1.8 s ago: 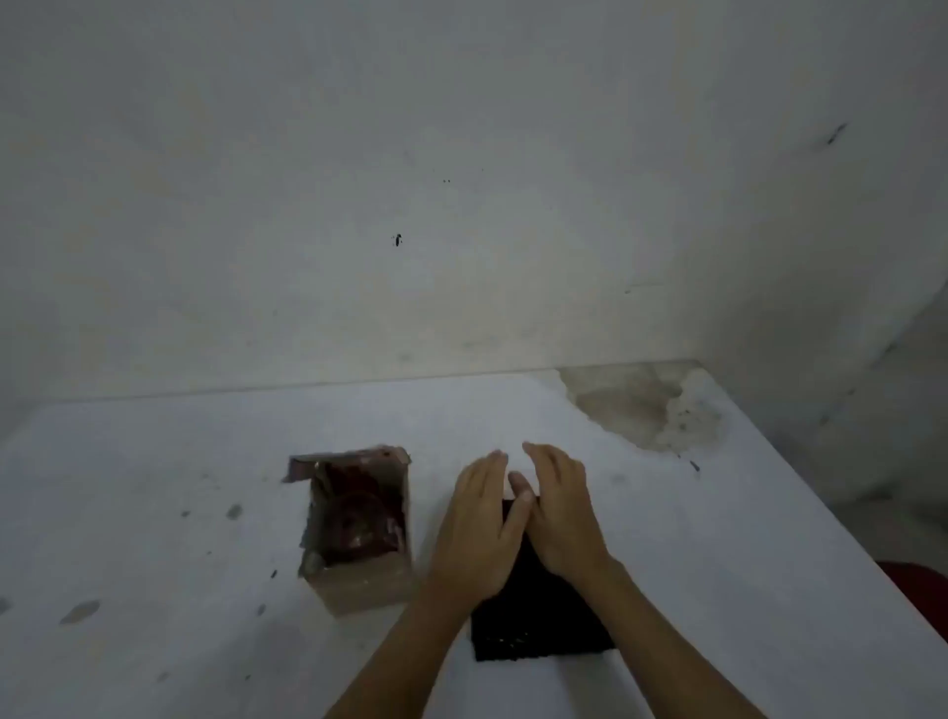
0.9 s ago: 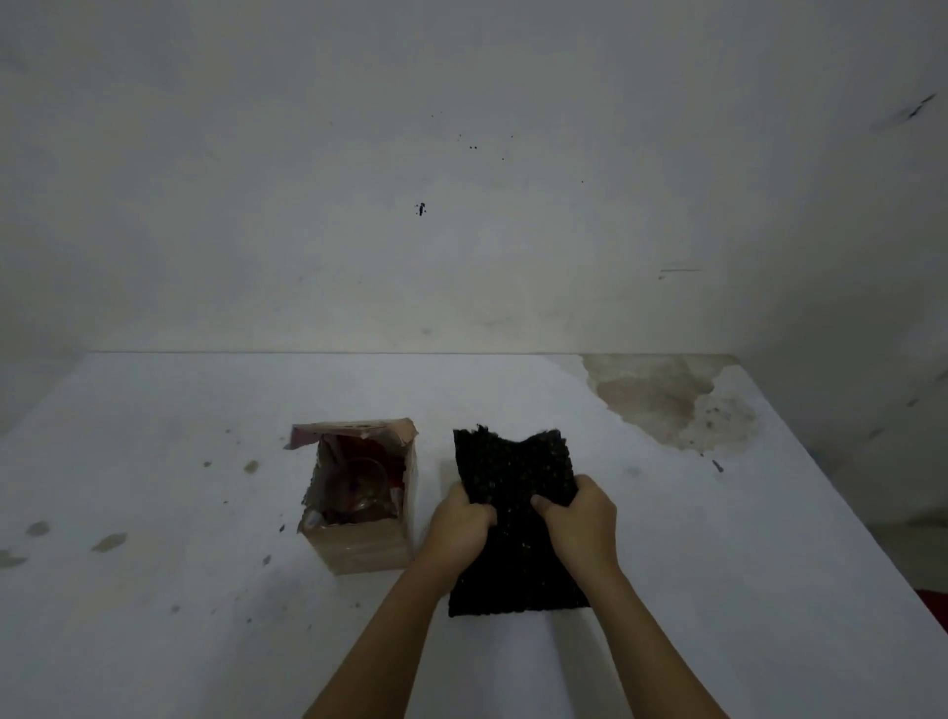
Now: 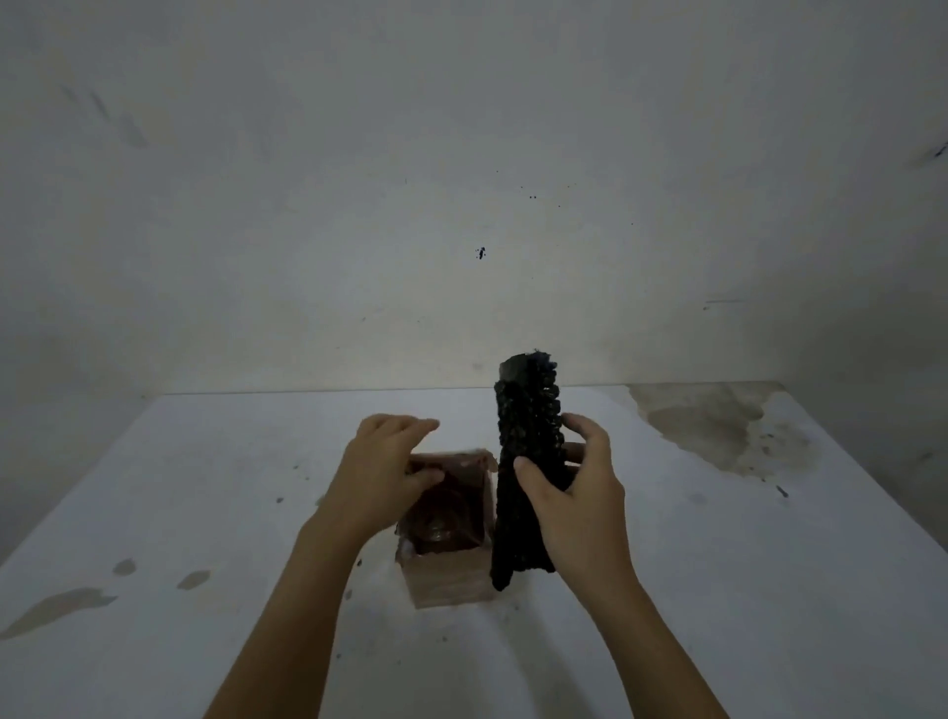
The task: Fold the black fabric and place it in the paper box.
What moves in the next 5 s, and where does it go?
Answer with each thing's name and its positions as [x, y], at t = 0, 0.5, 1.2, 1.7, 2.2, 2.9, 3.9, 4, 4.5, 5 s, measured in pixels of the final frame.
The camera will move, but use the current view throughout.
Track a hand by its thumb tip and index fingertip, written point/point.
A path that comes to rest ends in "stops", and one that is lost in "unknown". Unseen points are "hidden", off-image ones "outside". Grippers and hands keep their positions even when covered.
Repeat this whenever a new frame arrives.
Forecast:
black fabric sheet: [526, 463] [459, 494] [439, 523] [437, 503] [446, 490] [451, 509] stops
brown cardboard box with lid: [447, 531] [450, 501] [452, 521] stops
left hand: [434, 468]/[433, 427] [433, 391]/[425, 412] [438, 418]/[437, 421] [460, 565]/[449, 527] [452, 529]/[450, 529] [450, 509]/[440, 464] [433, 504]/[431, 467] [429, 508]/[424, 474] [411, 523]/[418, 502] [419, 473]/[386, 447]
right hand: [518, 452]/[541, 417] [414, 546]/[442, 513] [438, 486]/[439, 494] [451, 510]/[441, 492] [475, 513]/[481, 519] [473, 535]/[456, 495] [454, 533]/[448, 477] [456, 526]/[450, 477] [464, 519]/[453, 483] [479, 445]/[490, 405]

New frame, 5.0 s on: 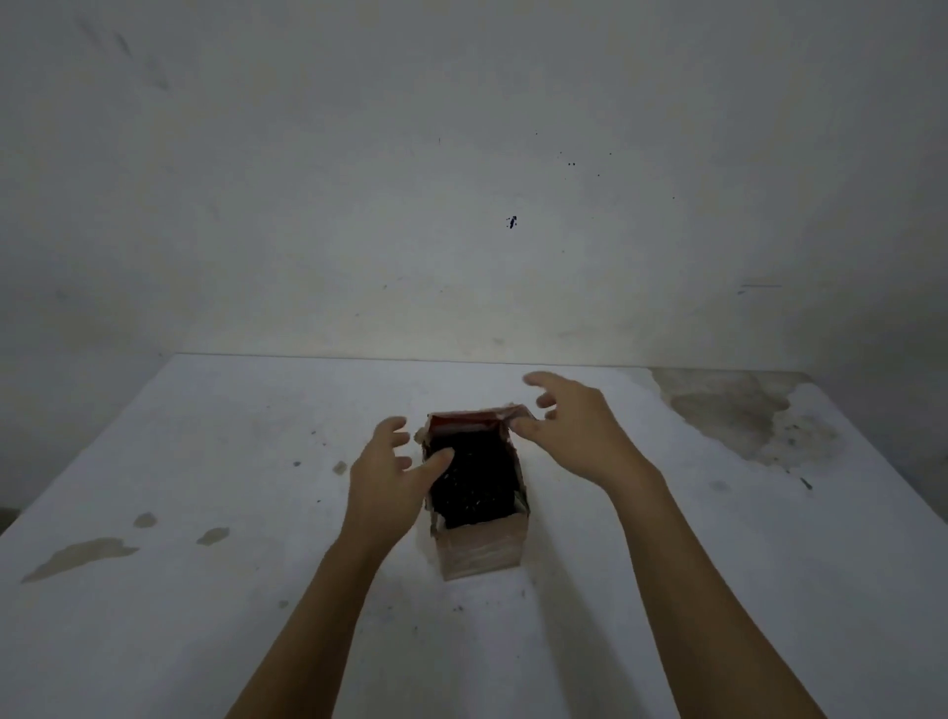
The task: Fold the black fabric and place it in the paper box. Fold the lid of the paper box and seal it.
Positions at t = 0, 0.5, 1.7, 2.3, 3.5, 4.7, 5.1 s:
left hand: [446, 444]/[412, 416] [456, 496]/[434, 455] [438, 507]/[428, 480] [448, 501]/[416, 477] [443, 522]/[449, 478] [449, 508]/[467, 496] [425, 474]/[430, 446]
right hand: [510, 419]/[521, 379] [520, 491]/[513, 465] [509, 507]/[517, 503] [421, 447]/[464, 419] [419, 495]/[438, 435] [432, 494]/[438, 421] [501, 478]/[501, 440]

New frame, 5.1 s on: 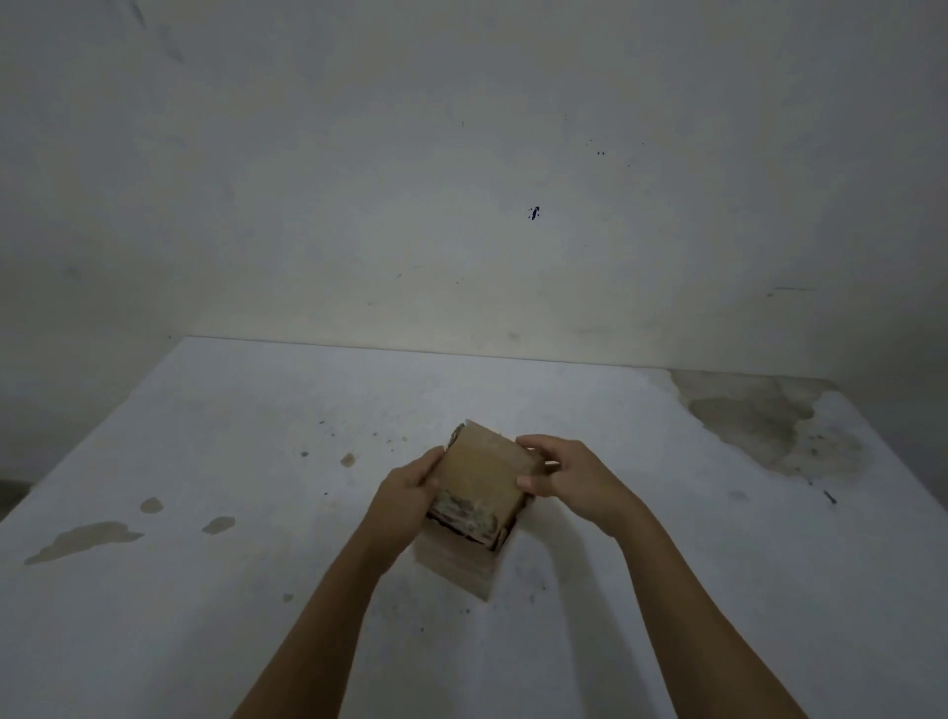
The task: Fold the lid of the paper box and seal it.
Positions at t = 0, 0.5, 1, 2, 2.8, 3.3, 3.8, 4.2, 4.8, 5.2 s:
brown cardboard box with lid: [474, 507] [485, 501] [480, 500] [485, 503] [483, 505] [458, 498] stops
left hand: [436, 474]/[442, 444] [450, 488]/[465, 467] [485, 529]/[450, 455] [466, 527]/[441, 467] [506, 498]/[433, 443] [533, 524]/[526, 490] [516, 502]/[531, 490] [513, 489]/[524, 464] [510, 511]/[531, 480] [520, 498]/[531, 496]
right hand: [514, 481]/[514, 441] [513, 471]/[508, 448] [494, 511]/[513, 451] [499, 526]/[525, 467] [539, 498]/[534, 514] [540, 468]/[517, 444] [536, 467]/[519, 446] [531, 462]/[517, 452] [514, 464]/[512, 456] [525, 478]/[516, 459]

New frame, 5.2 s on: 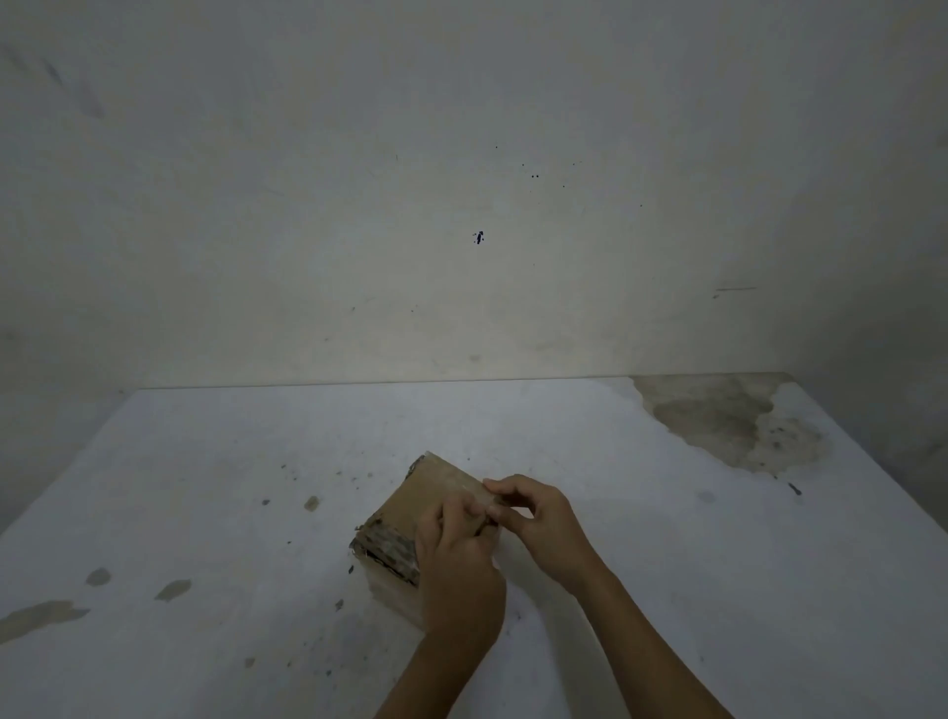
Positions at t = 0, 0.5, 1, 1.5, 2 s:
brown cardboard box with lid: [421, 534] [438, 540] [431, 542] [440, 549] [444, 546]
left hand: [481, 527]/[494, 523] [390, 518]/[385, 476] [387, 539]/[408, 528] [405, 542]/[414, 530] [428, 558]/[417, 507]
right hand: [488, 505]/[478, 486] [490, 503]/[481, 483] [473, 512]/[464, 525] [458, 495]/[460, 514] [466, 541]/[454, 518]

